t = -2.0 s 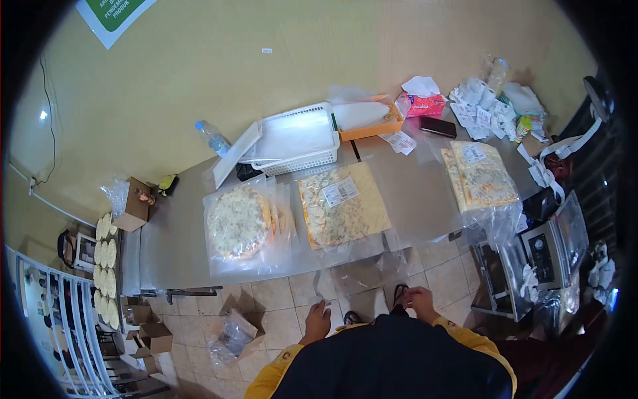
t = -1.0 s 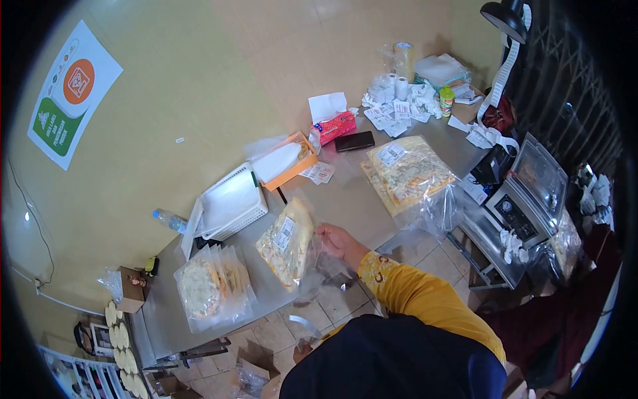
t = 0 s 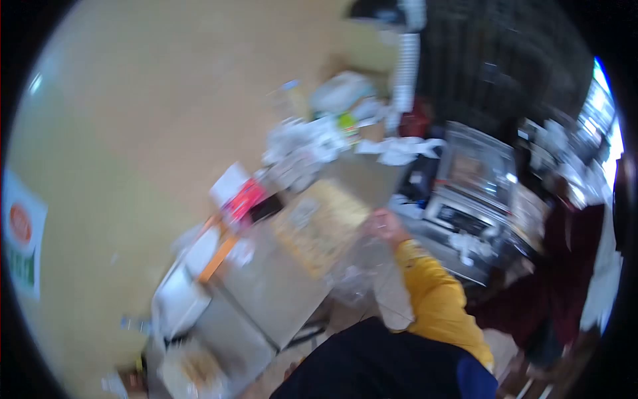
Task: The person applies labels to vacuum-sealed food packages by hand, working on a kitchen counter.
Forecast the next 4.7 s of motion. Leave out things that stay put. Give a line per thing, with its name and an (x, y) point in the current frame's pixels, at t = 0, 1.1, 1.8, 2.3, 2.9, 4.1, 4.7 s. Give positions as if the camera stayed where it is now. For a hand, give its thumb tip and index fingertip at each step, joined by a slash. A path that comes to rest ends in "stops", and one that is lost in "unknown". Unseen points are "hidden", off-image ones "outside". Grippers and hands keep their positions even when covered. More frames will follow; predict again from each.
strip of small stickers: hidden (337, 356) outside outside hidden (293, 306) (284, 304)
small bunch of printed labels: hidden (285, 350) outside outside outside hidden hidden
left hand: (302, 354)/(298, 357) (342, 332)/(339, 321) outside outside outside (275, 311)/(279, 313) (280, 314)/(279, 314)
right hand: (376, 213)/(379, 220) (312, 361)/(316, 352) outside/(272, 398) outside outside (385, 96)/(385, 94) (383, 109)/(387, 108)

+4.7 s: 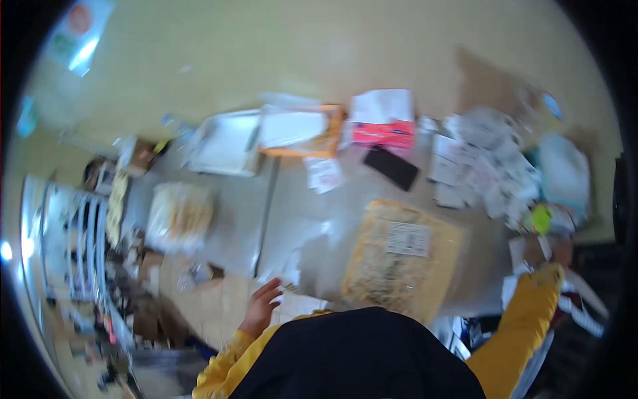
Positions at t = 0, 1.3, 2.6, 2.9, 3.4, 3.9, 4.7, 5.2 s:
strip of small stickers: (290, 281) (234, 286) (255, 235) (278, 212) (278, 219) (272, 221) (270, 223) (285, 207)
stack of beef pizza labels: (480, 176) (480, 176) (480, 176) (480, 176) (480, 176) (479, 178) (472, 180) (390, 180)
left hand: (275, 291)/(278, 280) (211, 276)/(212, 268) (256, 237)/(257, 227) (255, 239)/(257, 230) (250, 246)/(252, 242) (250, 240)/(250, 234) (247, 242)/(250, 239) (260, 230)/(269, 215)
right hand: (563, 239)/(564, 242) (383, 298)/(388, 294) (516, 287)/(527, 281) (526, 299)/(535, 293) (492, 227)/(495, 225) (439, 190)/(461, 190) (474, 189)/(485, 185) (397, 197)/(398, 191)

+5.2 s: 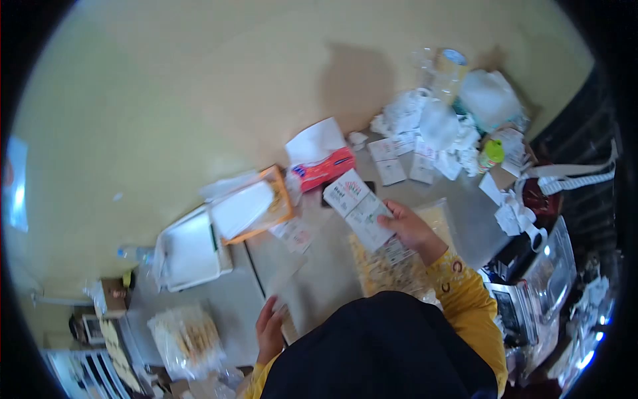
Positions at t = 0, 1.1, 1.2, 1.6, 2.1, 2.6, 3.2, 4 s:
strip of small stickers: (284, 284) (321, 328) (311, 334) (272, 353) hidden hidden hidden outside
stack of beef pizza labels: (360, 208) (294, 330) (309, 327) (242, 333) (230, 372) outside outside outside
left hand: (277, 316)/(275, 299) (300, 352)/(305, 342) (309, 355)/(313, 348) (257, 353)/(260, 338) (240, 385)/(237, 370) outside outside outside
right hand: (376, 220)/(373, 213) (294, 297)/(292, 290) (314, 263)/(310, 248) (327, 177)/(325, 169) (241, 352)/(235, 345) outside outside outside

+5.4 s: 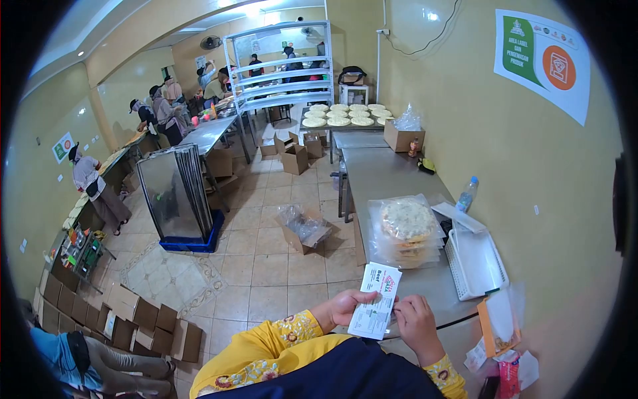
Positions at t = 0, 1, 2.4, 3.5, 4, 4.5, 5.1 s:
strip of small stickers: (394, 317) (394, 276) (339, 237) (300, 207) (341, 235) (390, 286) (376, 283)
stack of beef pizza labels: (375, 300) (370, 283) (319, 244) (286, 213) (322, 237) (371, 281) (371, 286)
round pizza in plastic bag: (408, 218) (408, 218) (408, 218) (413, 228) (421, 317) (421, 310) (421, 310)
left hand: (376, 293)/(396, 299) (355, 264)/(388, 271) (311, 230)/(330, 230) (282, 202)/(298, 203) (319, 224)/(337, 231) (375, 271)/(387, 283) (375, 279)/(384, 290)
right hand: (400, 312)/(401, 309) (384, 288)/(386, 287) (338, 262)/(342, 263) (425, 246)/(424, 246) (431, 342)/(433, 342) (374, 299)/(381, 297) (394, 309)/(396, 309)

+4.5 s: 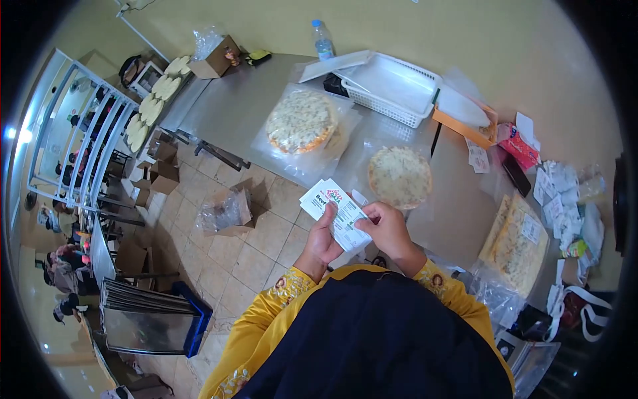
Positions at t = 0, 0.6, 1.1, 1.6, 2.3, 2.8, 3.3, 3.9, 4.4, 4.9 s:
strip of small stickers: (359, 198) (342, 207) (330, 215) (304, 218) (296, 219) (319, 215) (373, 200) (373, 187) (335, 188) (297, 192)
stack of beef pizza labels: (337, 213) (341, 216) (302, 219) (282, 224) (274, 223) (297, 221) (350, 210) (350, 198) (312, 203) (277, 207)
round pizza in plastic bag: (400, 177) (400, 177) (400, 177) (400, 177) (400, 177) (405, 176) (460, 204) (467, 209) stops
single beef pizza label: hidden (368, 198) (407, 263) (406, 210) (401, 173) (399, 172) (454, 186) (467, 190) stops
left hand: (330, 204)/(351, 197) (337, 208)/(355, 203) (295, 208)/(312, 203) (274, 215)/(293, 211) (267, 220)/(284, 212) (289, 216)/(304, 209) (342, 198)/(361, 192) (336, 187)/(357, 178) (299, 193)/(322, 185) (265, 198)/(286, 190)
right hand: (360, 224)/(363, 214) (383, 208)/(385, 205) (413, 267)/(414, 263) (404, 219)/(406, 218) (399, 183)/(398, 180) (418, 186)/(415, 188) (484, 211)/(480, 210) (387, 229)/(385, 226) (348, 228)/(350, 226) (326, 214)/(325, 212)

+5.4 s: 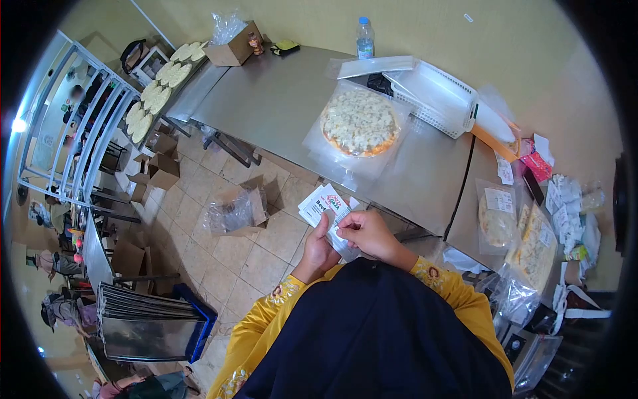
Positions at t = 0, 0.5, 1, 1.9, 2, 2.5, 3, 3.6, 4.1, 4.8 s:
strip of small stickers: (353, 202) (360, 206) (364, 214) (305, 231) (301, 231) (316, 230) (378, 229) hidden hidden (379, 245)
stack of beef pizza labels: (329, 217) (338, 219) (341, 227) (286, 244) (285, 244) (297, 244) (355, 238) (401, 233) (396, 233) (354, 235)
round pizza in plastic bag: (360, 123) (360, 123) (360, 123) (359, 121) (361, 121) (372, 125) (427, 186) (434, 187) stops
left hand: (323, 212)/(346, 204) (332, 218)/(352, 210) (332, 221)/(353, 212) (287, 241)/(299, 228) (285, 240)/(295, 228) (296, 240)/(307, 225) (358, 236)/(367, 224) (406, 238)/(411, 234) (402, 239)/(407, 236) (356, 230)/(366, 227)
right hand: (339, 231)/(340, 230) (349, 234)/(360, 228) (362, 237)/(365, 231) (372, 164)/(379, 170) (378, 157)/(382, 165) (414, 153)/(409, 154) (457, 209)/(458, 211) (410, 229)/(412, 225) (408, 226)/(409, 222) (436, 256)/(436, 259)

